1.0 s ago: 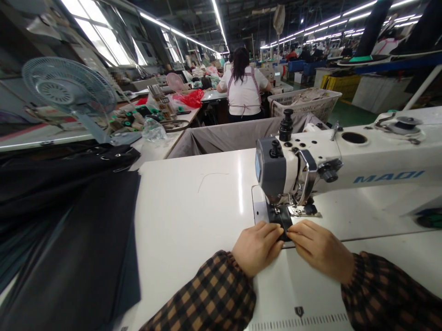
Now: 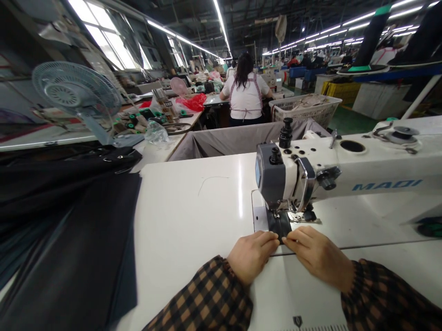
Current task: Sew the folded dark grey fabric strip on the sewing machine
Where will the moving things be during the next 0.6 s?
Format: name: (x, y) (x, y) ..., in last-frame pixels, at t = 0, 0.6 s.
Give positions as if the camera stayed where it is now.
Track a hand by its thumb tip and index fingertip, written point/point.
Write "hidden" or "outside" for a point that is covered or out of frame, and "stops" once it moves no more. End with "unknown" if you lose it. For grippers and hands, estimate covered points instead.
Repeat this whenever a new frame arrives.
folded dark grey fabric strip: (280, 221) (274, 208)
left hand: (274, 252)/(282, 246) (268, 238)/(279, 226)
right hand: (292, 248)/(284, 245) (292, 237)/(281, 233)

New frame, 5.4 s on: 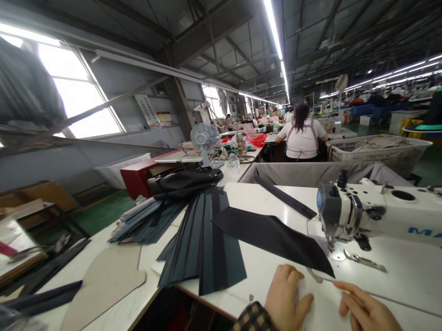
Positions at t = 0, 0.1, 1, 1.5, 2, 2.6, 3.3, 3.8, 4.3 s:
wide dark fabric panel: (275, 235) (277, 236) (294, 276) (359, 316) (375, 305) (370, 301) stops
left hand: (315, 304)/(310, 278) (326, 298)/(308, 261) (301, 300)/(301, 306) (279, 258)/(281, 257) (237, 254)/(245, 254) (320, 248)/(323, 247) (324, 236)/(326, 238) (325, 237)/(328, 239) (326, 238)/(328, 244)
right hand: (344, 294)/(335, 284) (342, 295)/(334, 285) (348, 313)/(340, 281) unknown

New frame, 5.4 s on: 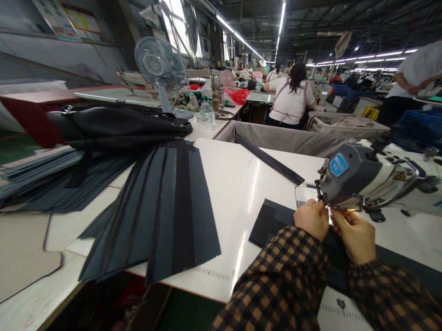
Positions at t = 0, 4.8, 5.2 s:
left hand: (326, 210)/(326, 215) (370, 223)/(362, 225) (355, 223)/(352, 226)
right hand: (332, 213)/(334, 219) outside/(422, 247) (365, 231)/(357, 233)

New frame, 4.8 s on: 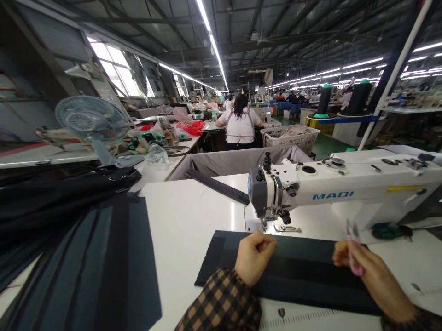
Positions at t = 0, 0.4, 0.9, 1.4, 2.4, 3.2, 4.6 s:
pink thread snips: (354, 250) (323, 247) (288, 244) (293, 233) (286, 241) (291, 239) (282, 229)
left hand: (277, 243)/(277, 245) (270, 246)/(271, 248) (269, 247)/(272, 248) (264, 240)/(267, 241) (268, 239)/(270, 240) (263, 231)/(265, 232) (257, 231)/(260, 232)
right hand: (338, 248)/(325, 245) (280, 249)/(281, 251) (278, 248)/(278, 243) (281, 234)/(285, 237) (276, 242)/(279, 244) (282, 242)/(287, 240) (274, 229)/(277, 229)

